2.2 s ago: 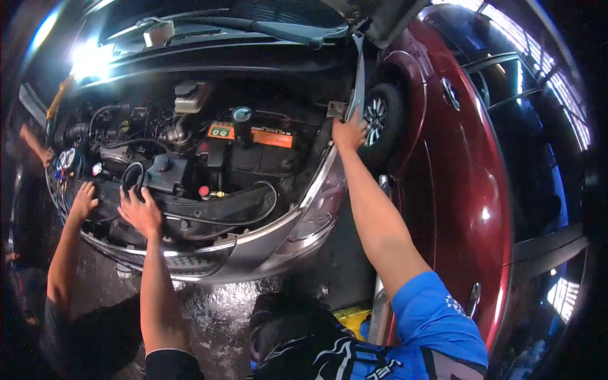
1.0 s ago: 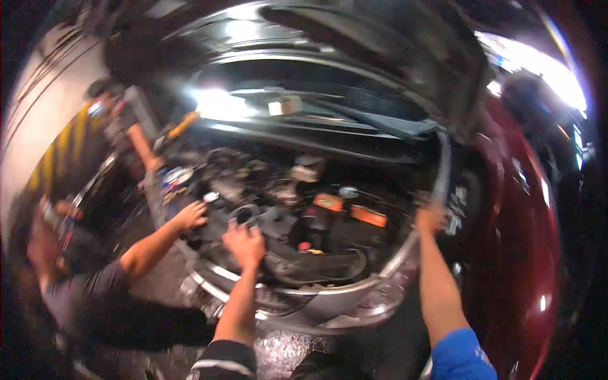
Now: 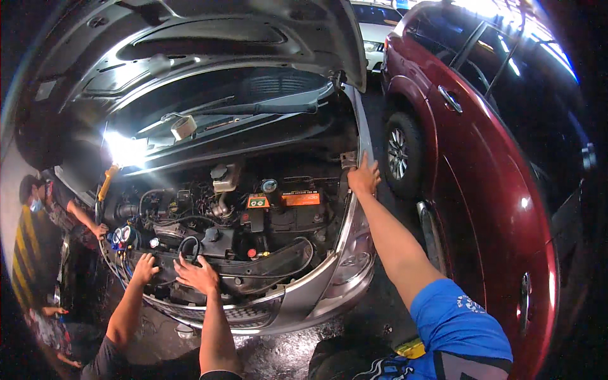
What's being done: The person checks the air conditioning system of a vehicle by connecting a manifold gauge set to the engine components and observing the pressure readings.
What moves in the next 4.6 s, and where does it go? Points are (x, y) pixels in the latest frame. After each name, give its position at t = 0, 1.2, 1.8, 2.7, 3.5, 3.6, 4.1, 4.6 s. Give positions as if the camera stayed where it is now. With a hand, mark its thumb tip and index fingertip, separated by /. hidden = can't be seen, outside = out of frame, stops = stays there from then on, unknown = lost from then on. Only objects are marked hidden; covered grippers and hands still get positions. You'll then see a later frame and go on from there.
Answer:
left hand: (197, 253)/(180, 253) (198, 253)/(188, 254) stops
right hand: (354, 166)/(368, 148) (351, 164)/(368, 146) (356, 159)/(370, 147) (354, 161)/(370, 146) (364, 154)/(375, 142) (363, 153)/(374, 140) (364, 155)/(374, 142) (358, 166)/(371, 152)

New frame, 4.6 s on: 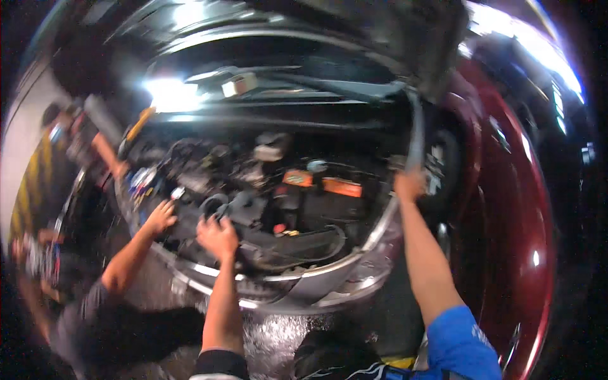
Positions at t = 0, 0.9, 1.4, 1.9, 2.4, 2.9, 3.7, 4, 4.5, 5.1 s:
right hand: (401, 171)/(416, 161) (396, 169)/(414, 158) (396, 168)/(414, 158) (397, 168)/(414, 158) (396, 169)/(414, 160) (403, 166)/(419, 155) (327, 120)/(326, 107) (368, 112)/(363, 103) (338, 136)/(327, 111) (364, 123)/(360, 103)

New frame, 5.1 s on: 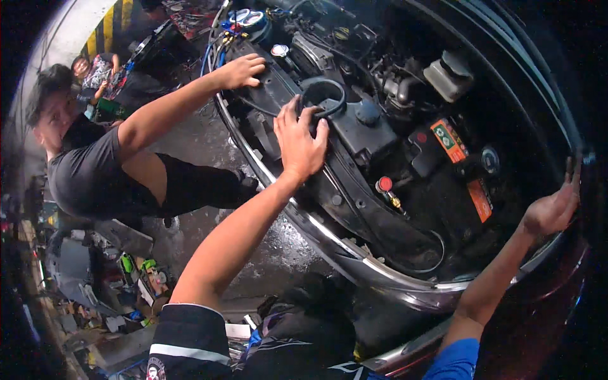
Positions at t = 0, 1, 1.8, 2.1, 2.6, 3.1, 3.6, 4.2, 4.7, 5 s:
left hand: (323, 119)/(314, 106) (307, 105)/(286, 87) (292, 53)/(273, 48) (293, 58)/(274, 46) (310, 68)/(303, 61) (305, 66)/(293, 51) (290, 51)/(273, 46) (294, 50)/(271, 47) (296, 49)/(273, 47) (295, 46)/(268, 48)
right hand: (571, 191)/(583, 164) (554, 166)/(556, 146) (546, 169)/(547, 159) unknown

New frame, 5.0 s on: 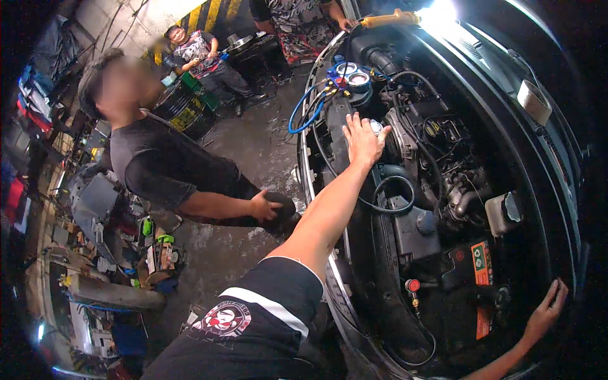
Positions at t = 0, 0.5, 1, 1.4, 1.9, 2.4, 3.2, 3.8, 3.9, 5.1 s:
left hand: (388, 124)/(363, 114) (389, 128)/(360, 116) (384, 129)/(354, 112) (380, 125)/(355, 113) (376, 127)/(356, 114) (375, 127)/(358, 111) (383, 123)/(357, 112) stops

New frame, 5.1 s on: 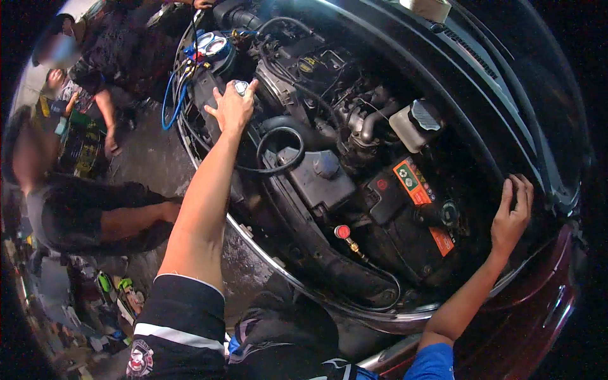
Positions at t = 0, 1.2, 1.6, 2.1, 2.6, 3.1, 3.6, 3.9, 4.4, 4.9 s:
right hand: (510, 180)/(512, 175) (510, 179)/(511, 174) (510, 179)/(511, 174) (509, 180)/(511, 174) (509, 180)/(511, 174) (513, 179)/(515, 174) (510, 179)/(514, 173) (511, 179)/(515, 171) (511, 178)/(515, 171) (521, 178)/(525, 168)

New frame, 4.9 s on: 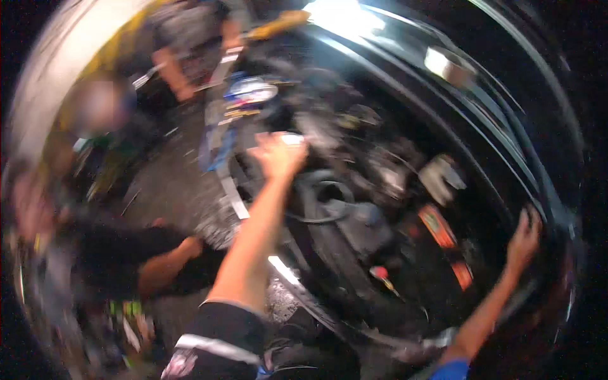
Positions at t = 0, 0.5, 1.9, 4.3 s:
left hand: (306, 138)/(279, 134) (303, 136)/(276, 132) (316, 140)/(288, 129) (313, 138)/(294, 125)
right hand: (526, 212)/(530, 203) (521, 117)/(532, 99) (522, 74)/(519, 74) unknown

